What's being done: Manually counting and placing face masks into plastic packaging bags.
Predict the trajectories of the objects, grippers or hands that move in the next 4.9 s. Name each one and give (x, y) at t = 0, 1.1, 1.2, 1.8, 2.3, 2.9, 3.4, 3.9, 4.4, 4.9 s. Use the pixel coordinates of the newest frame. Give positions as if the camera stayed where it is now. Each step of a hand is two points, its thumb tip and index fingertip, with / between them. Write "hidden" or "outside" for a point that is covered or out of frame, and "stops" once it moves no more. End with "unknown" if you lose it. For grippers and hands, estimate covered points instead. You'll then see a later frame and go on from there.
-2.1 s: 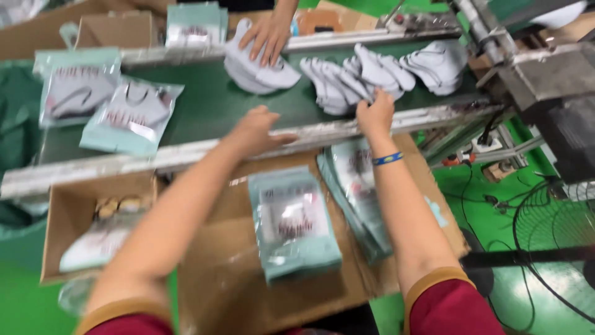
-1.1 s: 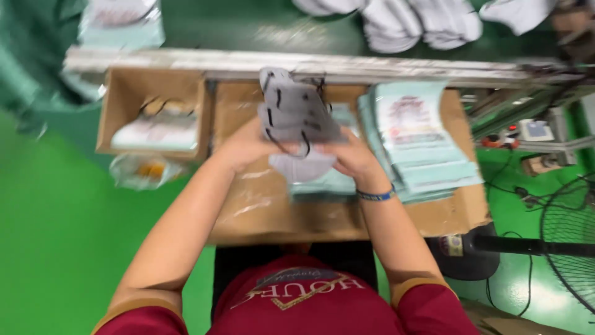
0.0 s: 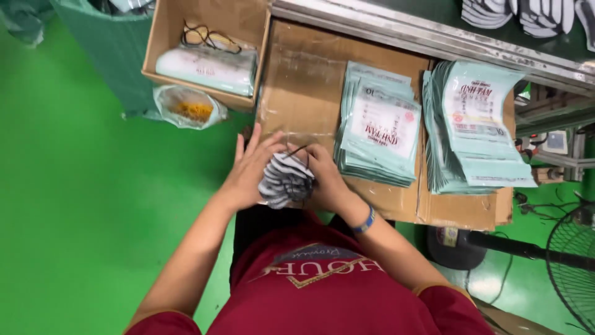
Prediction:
stack of grey face masks: (286, 179) (277, 163) (297, 176) (359, 205) (374, 112) (370, 136) (385, 176) (390, 214) (395, 209) (401, 172)
teal printed plastic bag: (379, 128) (379, 128) (380, 121) (386, 122) (418, 109) (384, 124) (380, 172) (387, 202) (392, 200) (392, 161)
left hand: (280, 183)/(279, 137) (283, 175)/(280, 153) (290, 181)/(296, 154) (349, 196)/(355, 183) (369, 123)/(368, 110) (357, 157)/(365, 147) (370, 192)/(370, 190) (388, 189)/(388, 167) (397, 192)/(397, 185) (370, 149)/(353, 146)
right hand: (287, 196)/(291, 145) (391, 157)/(387, 147) (388, 162)/(386, 154) (401, 133)/(395, 121) (377, 140)/(398, 104) (382, 170)/(391, 139) (374, 227)/(382, 188) (401, 192)/(400, 187) (417, 190)/(415, 182) (452, 139)/(449, 134)

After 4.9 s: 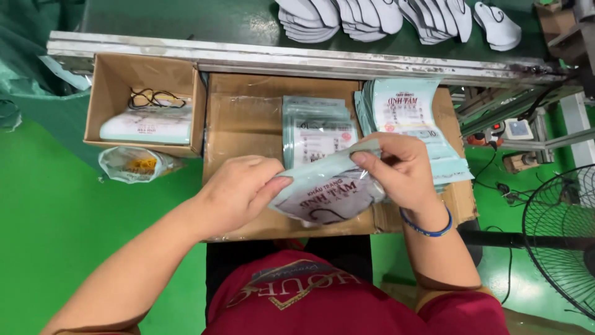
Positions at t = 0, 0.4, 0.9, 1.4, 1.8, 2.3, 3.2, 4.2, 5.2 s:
stack of grey face masks: (330, 195) outside outside hidden hidden hidden hidden hidden hidden
stack of grey face masks: (308, 19) (308, 19) (312, 13) (252, 131) (245, 179) (246, 198) (301, 187) (322, 224) (333, 219)
teal printed plastic bag: (328, 186) outside (102, 13) (102, 13) hidden hidden hidden hidden hidden
teal printed plastic bag: (323, 142) (323, 142) (323, 142) (323, 142) (323, 142) (323, 142) (329, 157) (324, 217) (330, 207)
left hand: (285, 182)/(270, 182) (138, 5)/(125, 10) (323, 16)/(289, 11) (250, 152)/(235, 91) (241, 195)/(230, 162) (244, 212)/(250, 183) (291, 194)/(297, 182) (323, 229)/(326, 219) (303, 196)/(293, 193)
right hand: (357, 159)/(353, 154) (333, 41)/(341, 29) (317, 43)/(322, 36) (282, 161)/(272, 132) (258, 192)/(250, 170) (328, 189)/(322, 180) (335, 172)/(326, 166) (335, 222)/(325, 203) (347, 174)/(346, 172)

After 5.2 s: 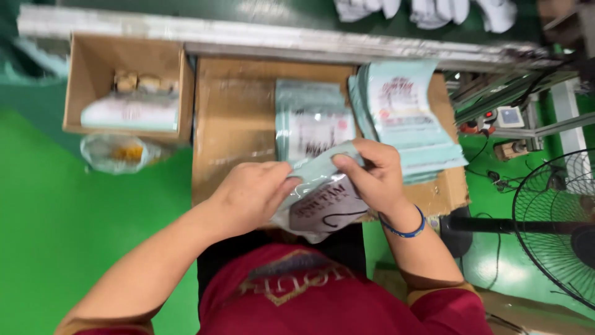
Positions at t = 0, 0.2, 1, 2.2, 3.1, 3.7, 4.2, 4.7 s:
stack of grey face masks: (325, 205) (288, 94) outside hidden hidden hidden hidden hidden
stack of grey face masks: (367, 7) (367, 7) outside (244, 184) (323, 234) (330, 215) (307, 146) (332, 181)
teal printed plastic bag: (323, 193) (280, 79) outside hidden hidden hidden hidden hidden
teal printed plastic bag: (318, 133) (318, 133) (318, 133) (318, 133) (323, 145) (330, 142) (339, 142) (324, 182)
left hand: (294, 180)/(284, 177) (222, 66)/(227, 66) (368, 4)/outside (227, 181)/(226, 165) (308, 228)/(312, 214) (302, 216)/(311, 200) (294, 157)/(293, 147) (311, 195)/(326, 186)
right hand: (340, 157)/(339, 156) (363, 48)/(367, 34) (383, 2)/outside (256, 191)/(238, 161) (332, 178)/(331, 173) (333, 159)/(318, 157) (294, 176)/(295, 146) (308, 231)/(305, 194)

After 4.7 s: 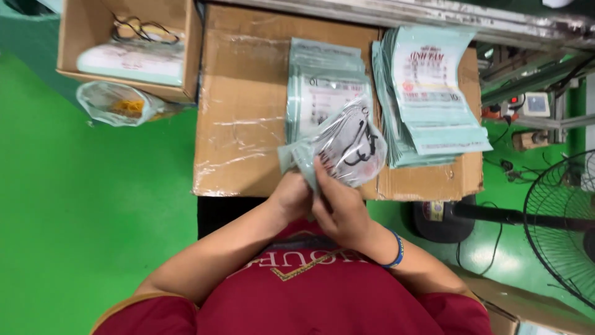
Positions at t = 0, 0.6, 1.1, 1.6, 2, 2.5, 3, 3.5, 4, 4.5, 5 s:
stack of grey face masks: (344, 149) (338, 205) (346, 219) (349, 216) (338, 220) outside outside outside hidden hidden hidden
stack of grey face masks: hidden hidden hidden hidden hidden hidden outside outside (254, 128) (249, 145) (271, 191)
teal printed plastic bag: (337, 149) (336, 200) (348, 210) (351, 210) (340, 215) outside outside outside hidden hidden hidden
left hand: (322, 161)/(339, 154) (317, 209)/(324, 180) (324, 200)/(322, 190) (328, 201)/(323, 195) (309, 191)/(307, 187) (268, 31)/(268, 25) outside outside (259, 147)/(243, 97) (238, 151)/(235, 121) (247, 191)/(259, 168)
right hand: (317, 196)/(318, 158) (341, 195)/(336, 179) (364, 185)/(356, 178) (364, 193)/(362, 188) (384, 185)/(382, 182) (529, 48)/(520, 30) outside outside (265, 147)/(259, 119) (267, 148)/(256, 128) (293, 169)/(282, 157)

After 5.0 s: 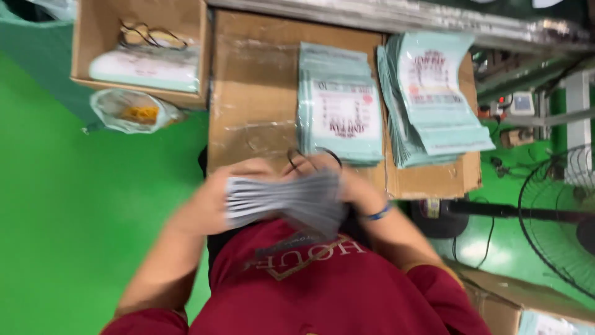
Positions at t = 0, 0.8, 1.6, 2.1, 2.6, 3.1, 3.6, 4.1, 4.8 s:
stack of grey face masks: (286, 200) (345, 199) (333, 114) (369, 204) (354, 215) outside outside outside hidden
stack of grey face masks: outside outside outside outside outside outside outside outside (266, 132)
teal printed plastic bag: (342, 116) (351, 114) (343, 106) (361, 201) (352, 208) outside outside outside hidden
left hand: (263, 201)/(273, 176) (324, 194)/(331, 180) (308, 139)/(314, 132) (338, 204)/(339, 189) (331, 190)/(325, 185) (212, 10)/outside outside outside (259, 145)/(249, 107)
right hand: (302, 175)/(291, 163) (353, 133)/(342, 124) (320, 164)/(320, 135) (355, 195)/(347, 183) (375, 188)/(366, 180) outside outside outside (271, 136)/(263, 119)

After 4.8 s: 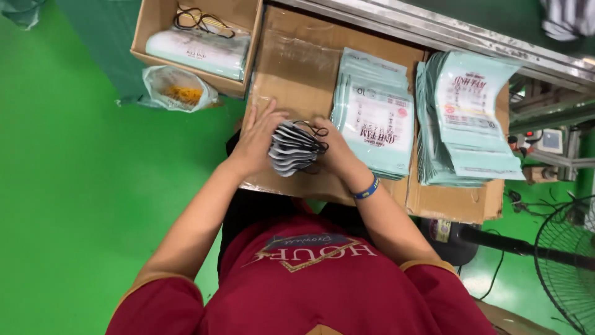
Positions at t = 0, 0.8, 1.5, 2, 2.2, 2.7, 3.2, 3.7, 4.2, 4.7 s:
stack of grey face masks: (296, 148) (338, 197) (368, 199) (369, 133) (370, 131) (382, 206) (387, 224) (400, 230) (417, 149) outside
teal printed plastic bag: (377, 126) (377, 126) (380, 138) (403, 139) (389, 123) (377, 201) (384, 216) (399, 218) (414, 136) outside
left hand: (286, 159)/(284, 122) (302, 205)/(323, 180) (330, 194)/(341, 187) (349, 139)/(349, 129) (339, 151)/(346, 142) (356, 197)/(355, 189) (357, 198)/(356, 189) (366, 201)/(347, 190) (348, 121)/(348, 118) (343, 133)/(322, 101)
right hand: (299, 152)/(293, 134) (380, 177)/(376, 165) (385, 151)/(375, 148) (352, 153)/(364, 124) (347, 163)/(354, 132) (378, 194)/(376, 179) (393, 193)/(393, 191) (432, 188)/(432, 186) (501, 164)/(490, 153) (386, 153)/(398, 136)

